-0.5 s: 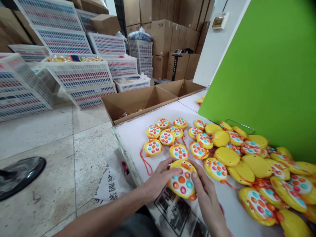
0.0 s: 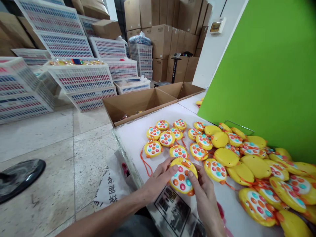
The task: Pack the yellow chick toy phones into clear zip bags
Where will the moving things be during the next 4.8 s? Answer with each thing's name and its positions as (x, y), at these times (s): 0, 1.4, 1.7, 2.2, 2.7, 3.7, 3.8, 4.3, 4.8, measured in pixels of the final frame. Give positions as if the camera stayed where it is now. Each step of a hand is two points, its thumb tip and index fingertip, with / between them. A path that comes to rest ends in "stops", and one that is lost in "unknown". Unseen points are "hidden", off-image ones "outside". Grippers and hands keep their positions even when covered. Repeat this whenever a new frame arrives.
yellow chick toy phone: (182, 176) (182, 174) (183, 174) (176, 171) (179, 169) (139, 137) (135, 136) (140, 137) (139, 135)
right hand: (190, 170)/(187, 163) (188, 169)/(189, 164) (188, 172)/(191, 162) (184, 164)/(184, 156) (187, 161)/(187, 153) (192, 163)/(193, 156) (192, 161)/(194, 154) (177, 135)/(177, 129) (176, 127)/(182, 123)

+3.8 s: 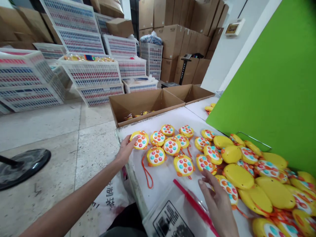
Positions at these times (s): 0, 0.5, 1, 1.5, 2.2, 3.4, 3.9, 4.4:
yellow chick toy phone: (182, 141) (182, 141) (184, 138) (179, 150) (182, 153) (187, 168) (183, 165) (168, 131)
left hand: (140, 137)/(139, 136) (143, 140)/(142, 134) (151, 137)/(154, 133) (176, 142)/(178, 139) (179, 148)/(179, 142) (186, 169)/(189, 158) (181, 156)/(182, 153) (170, 129)/(166, 126)
right hand: (201, 179)/(203, 169) (183, 143)/(184, 137) (184, 135)/(190, 131) (187, 143)/(188, 141) (189, 150)/(189, 145) (199, 162)/(200, 156) (191, 163)/(194, 156) (187, 135)/(191, 129)

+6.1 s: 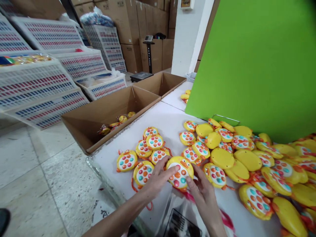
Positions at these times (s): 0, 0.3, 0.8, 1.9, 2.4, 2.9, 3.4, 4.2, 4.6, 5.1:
yellow chick toy phone: (179, 173) (180, 175) (176, 175) (176, 175) (160, 144) (176, 146) stops
yellow chick toy phone: (201, 149) (201, 149) (201, 149) (201, 149) (198, 149) (184, 169) (178, 174) (177, 175) (165, 156) (154, 145)
left hand: (177, 167)/(176, 160) (183, 189)/(180, 162) (179, 190)/(174, 161) (170, 171)/(170, 161) (157, 150)/(164, 153) (183, 165)/(183, 157) (177, 171)/(172, 159) (181, 190)/(176, 160) (162, 157)/(164, 154) (170, 161)/(174, 161)
right hand: (188, 175)/(190, 163) (191, 175)/(190, 165) (186, 178)/(186, 166) (176, 181)/(186, 163) (200, 156)/(199, 146) (197, 181)/(191, 167) (185, 179)/(188, 167) (187, 174)/(185, 171) (188, 170)/(189, 164) (187, 156)/(195, 144)

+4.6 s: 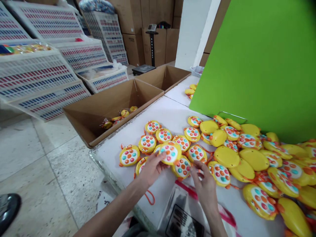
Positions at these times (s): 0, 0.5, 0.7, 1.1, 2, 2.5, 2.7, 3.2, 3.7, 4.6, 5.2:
yellow chick toy phone: (169, 153) (154, 139) stops
yellow chick toy phone: (197, 154) (196, 154) (194, 154) (186, 159) (181, 174) (183, 171) (181, 172) (164, 140) (182, 127) stops
yellow chick toy phone: (192, 134) (192, 134) (192, 134) (192, 134) (192, 134) (192, 134) (192, 134) (192, 134) (192, 135) (188, 174) (170, 147)
left hand: (166, 153)/(168, 151) (175, 158)/(178, 158) (178, 156)/(181, 156) (184, 159)/(182, 153) (181, 168)/(177, 157) (182, 173)/(181, 157) (182, 169)/(182, 157) (161, 143)/(163, 141) (172, 154)/(177, 153) (187, 176)/(188, 160) (168, 142)/(166, 141)
right hand: (192, 168)/(193, 162) (191, 153)/(199, 141) (191, 156)/(199, 140) (186, 171)/(198, 149) (189, 172)/(187, 163) (190, 175)/(191, 162) (191, 176)/(191, 163) (195, 150)/(197, 145) (197, 138)/(197, 137) (194, 173)/(193, 162) (189, 142)/(189, 136)

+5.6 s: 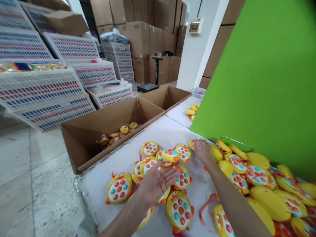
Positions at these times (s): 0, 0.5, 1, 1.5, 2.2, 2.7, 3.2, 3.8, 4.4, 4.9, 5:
yellow chick toy phone: (196, 145) (186, 171) (191, 209) outside outside outside (172, 177) stops
yellow chick toy phone: (225, 223) (225, 223) (225, 223) (225, 223) (225, 223) (225, 223) (229, 220) (206, 236) outside (204, 222) (196, 221)
left hand: (164, 161)/(174, 166) (186, 182)/(179, 162) (188, 210)/(187, 185) outside/(187, 202) outside/(195, 217) outside/(188, 214) (178, 197)/(184, 199) outside/(205, 214) outside/(201, 217) (196, 233)/(195, 223) outside/(196, 218)
right hand: (191, 143)/(193, 140) (190, 161)/(189, 163) (208, 217)/(205, 200) outside/(202, 220) outside/(212, 220) outside/(208, 226) (220, 225)/(234, 208) outside/(218, 216) outside/(208, 231) outside/(213, 222) outside/(209, 223)

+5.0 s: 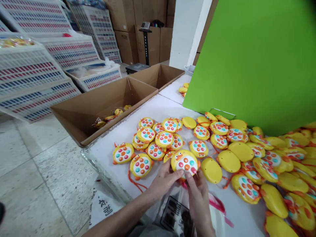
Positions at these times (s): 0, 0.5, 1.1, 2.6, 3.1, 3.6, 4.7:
yellow chick toy phone: (185, 164) (186, 169) (168, 141) (175, 125) stops
yellow chick toy phone: (211, 170) (211, 170) (212, 170) (188, 173) (186, 171) (164, 137) (164, 137)
yellow chick toy phone: (201, 132) (201, 132) (201, 132) (201, 132) (201, 132) (200, 131) (181, 165)
left hand: (186, 171)/(184, 162) (181, 170)/(182, 159) (168, 143)/(169, 139) (185, 170)/(185, 161) (185, 173)/(184, 160) (166, 144)/(171, 144) (182, 170)/(178, 149)
right hand: (194, 171)/(193, 164) (196, 170)/(193, 163) (203, 172)/(213, 162) (195, 170)/(192, 160) (195, 164)/(191, 157) (199, 131)/(201, 129) (192, 165)/(189, 158)

